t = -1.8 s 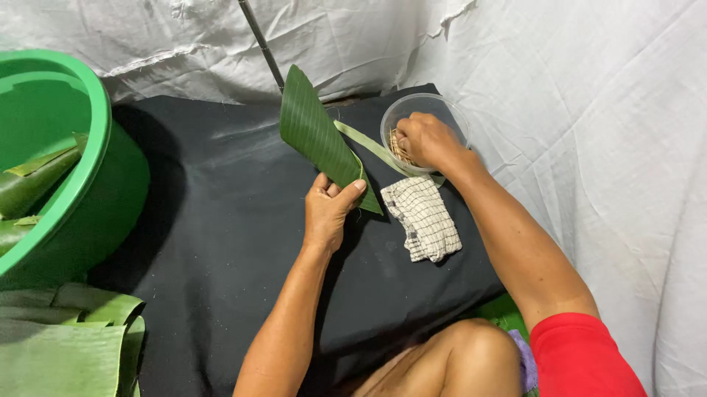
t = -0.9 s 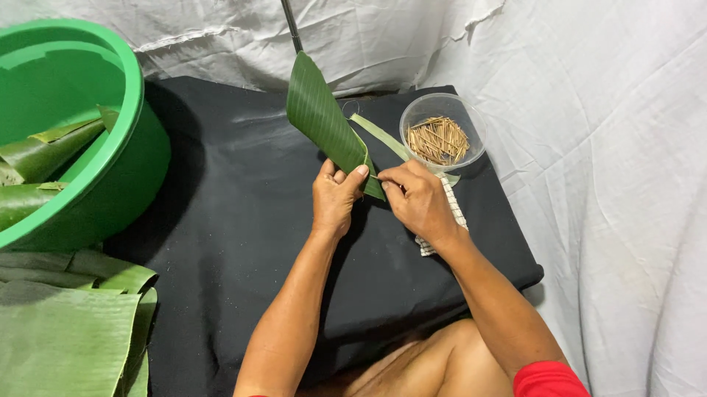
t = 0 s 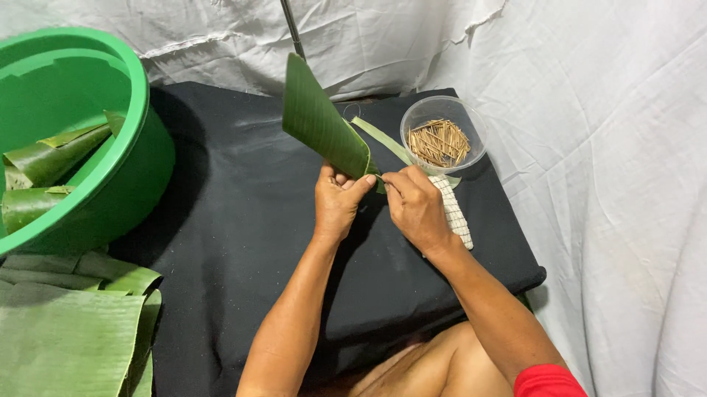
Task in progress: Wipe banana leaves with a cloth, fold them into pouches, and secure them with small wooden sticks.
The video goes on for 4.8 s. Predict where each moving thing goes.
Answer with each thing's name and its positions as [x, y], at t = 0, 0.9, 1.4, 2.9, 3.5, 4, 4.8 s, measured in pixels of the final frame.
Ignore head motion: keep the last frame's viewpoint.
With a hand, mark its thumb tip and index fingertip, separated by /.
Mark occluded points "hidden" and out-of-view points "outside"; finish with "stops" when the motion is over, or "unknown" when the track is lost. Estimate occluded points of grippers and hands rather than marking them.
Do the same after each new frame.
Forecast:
banana leaf cone pouch: [326, 124] [325, 126] [341, 123] [353, 130] [353, 132] [348, 126] [319, 150]
small wooden stick: [379, 176] [379, 180] [379, 186] [380, 198] [378, 199] [382, 191] hidden
left hand: [374, 178]/[349, 157] [370, 179]/[354, 159] [371, 183]/[360, 157] [372, 200]/[372, 174] [371, 200]/[373, 177] [373, 192]/[368, 167] [349, 189]/[361, 186]
right hand: [389, 182]/[383, 179] [388, 183]/[382, 180] [391, 189]/[386, 185] [391, 200]/[386, 199] [385, 204]/[383, 200] [388, 190]/[392, 173] [359, 243]/[367, 209]

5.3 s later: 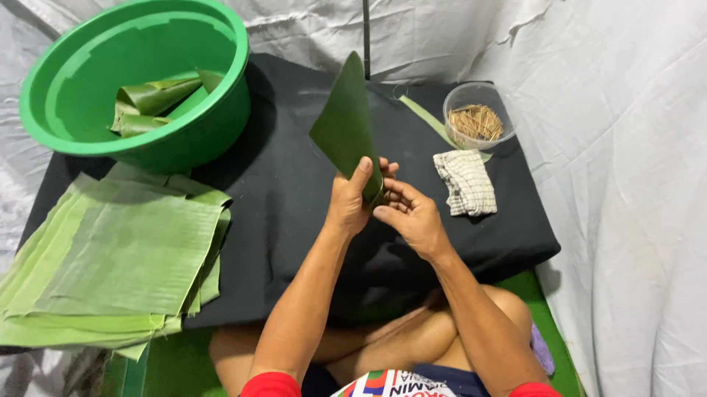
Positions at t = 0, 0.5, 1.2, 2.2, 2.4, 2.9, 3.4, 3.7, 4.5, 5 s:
banana leaf cone pouch: [348, 130] [330, 153] [328, 163] [323, 182] [342, 184] [363, 196] [354, 218] [340, 198] [223, 126] [73, 7]
left hand: [371, 158]/[380, 160] [350, 177]/[364, 183] [347, 201]/[365, 188] [314, 194]/[345, 187] [334, 200]/[353, 190] [362, 237]/[337, 186] [340, 233]/[326, 194] [335, 231]/[310, 187] [208, 169]/[160, 124] [84, 72]/outside
right hand: [373, 211]/[382, 180] [378, 220]/[380, 205] [354, 253]/[368, 215] [366, 216]/[359, 202] [355, 226]/[356, 202] [366, 226]/[369, 205] [355, 228]/[362, 192] [346, 220]/[352, 200] [231, 150]/[229, 138] [111, 57]/[101, 34]

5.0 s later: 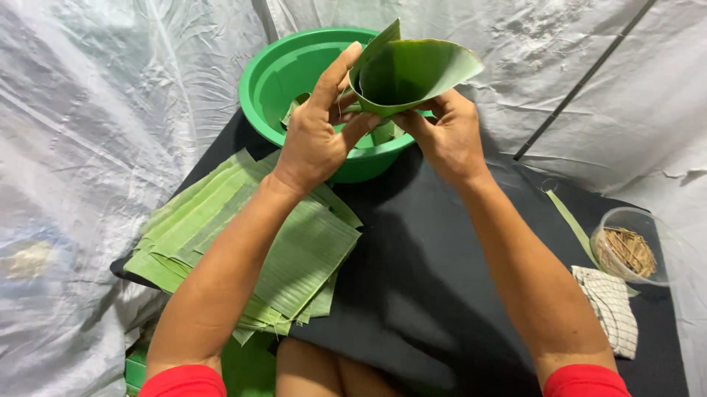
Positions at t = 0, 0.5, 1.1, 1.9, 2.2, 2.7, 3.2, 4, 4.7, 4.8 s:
banana leaf cone pouch: [407, 75] [373, 86] [364, 117] [373, 122] stops
square banana leaf sheet: [289, 251] [289, 251] [289, 251] [289, 251] [289, 251] [289, 251] [285, 234] [293, 246] [478, 283] [494, 289]
left hand: [383, 125]/[355, 51] [352, 118]/[346, 71] [331, 128]/[344, 94] [269, 141]/[274, 123] [223, 193]/[225, 178] [231, 219]/[222, 202] [249, 233]/[229, 212] [237, 233]/[234, 221] [430, 286]/[435, 253] [448, 288]/[457, 270]
right hand: [396, 115]/[399, 95] [379, 114]/[382, 104] [381, 125]/[381, 124] [400, 148]/[398, 130] [363, 223]/[364, 209] [344, 240]/[352, 235] [337, 248]/[357, 230] [347, 246]/[350, 242] [540, 281]/[545, 275] [558, 291]/[564, 284]

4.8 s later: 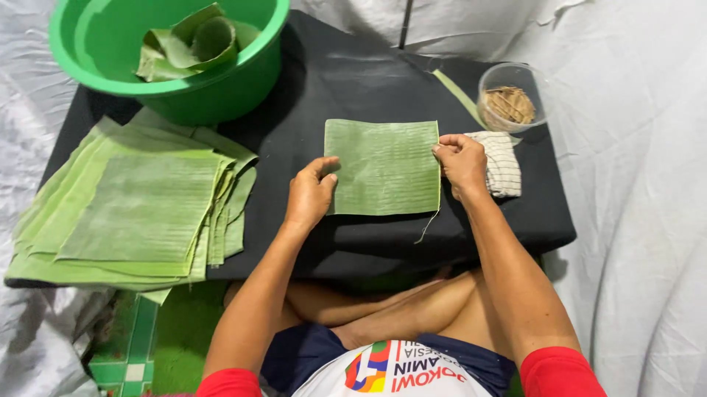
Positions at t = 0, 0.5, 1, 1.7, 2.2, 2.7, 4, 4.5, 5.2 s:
square banana leaf sheet: [382, 167] [402, 172] stops
white checkered cloth: [496, 163] [484, 157] [433, 149] [402, 159] [428, 144] [380, 145] [395, 146] [431, 135] [420, 164]
left hand: [336, 179]/[339, 159] [354, 181]/[357, 170] [353, 191]/[356, 176] [358, 191]/[354, 171] [355, 192]/[353, 172] [355, 192]/[353, 172] [355, 193]/[353, 171] [359, 198]/[357, 174] [360, 198]/[354, 173]
right hand: [437, 149]/[442, 141] [479, 163]/[492, 142] [434, 166]/[438, 151] [395, 175]/[398, 155] [422, 157]/[426, 141] [375, 155]/[375, 139] [385, 159]/[388, 141] [428, 144]/[429, 130] [415, 182]/[419, 162]

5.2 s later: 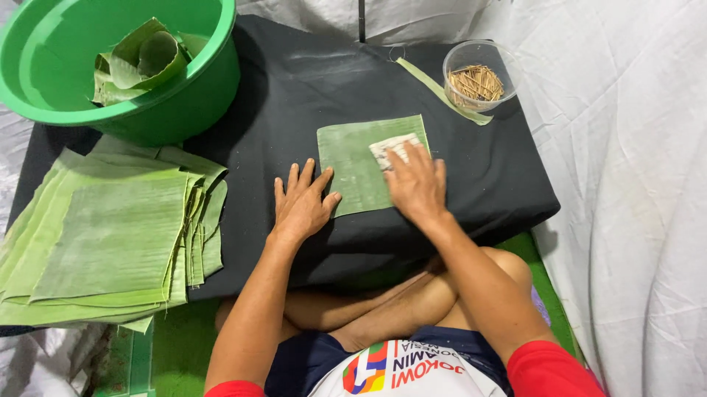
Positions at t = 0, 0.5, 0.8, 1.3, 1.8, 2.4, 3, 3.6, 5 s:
white checkered cloth: [397, 154] [350, 172] [398, 163] [361, 166] [395, 147] [409, 129] [392, 119] [335, 132] [349, 172]
right hand: [388, 172]/[390, 152] [340, 192]/[340, 176] [389, 183]/[391, 165] [351, 188]/[348, 169] [386, 156]/[389, 145] [398, 140]/[399, 124] [383, 133]/[384, 119] [331, 150]/[328, 134] [337, 200]/[338, 176]

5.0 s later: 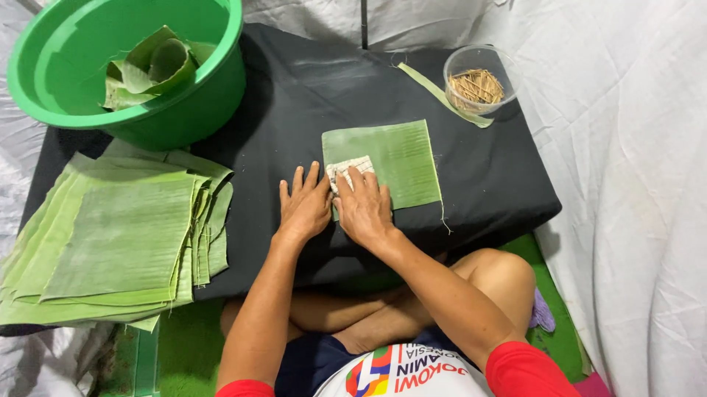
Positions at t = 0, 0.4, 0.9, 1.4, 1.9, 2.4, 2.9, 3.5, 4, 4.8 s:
square banana leaf sheet: [381, 169] [381, 169] [381, 169] [381, 169] [381, 169] [379, 169] [380, 168] [377, 132] [373, 135] [373, 154]
white checkered cloth: [350, 174] [394, 171] [399, 175] [472, 158] [482, 165] [482, 165] [482, 165] [482, 165] [482, 165] [474, 148]
left hand: [328, 197]/[327, 174] [329, 194]/[326, 172] [329, 194]/[326, 172] [334, 185]/[329, 173] [338, 161]/[332, 125] [334, 151]/[334, 133] [343, 150]/[338, 123] [328, 106]/[330, 95] [331, 178]/[331, 173] [329, 182]/[325, 161]
right hand: [338, 202]/[339, 178] [385, 193]/[385, 175] [387, 199]/[387, 179] [459, 171]/[463, 158] [420, 139]/[419, 114] [414, 137]/[414, 116] [408, 145]/[408, 115] [425, 93]/[420, 84] [429, 166]/[425, 167] [469, 163]/[472, 148]

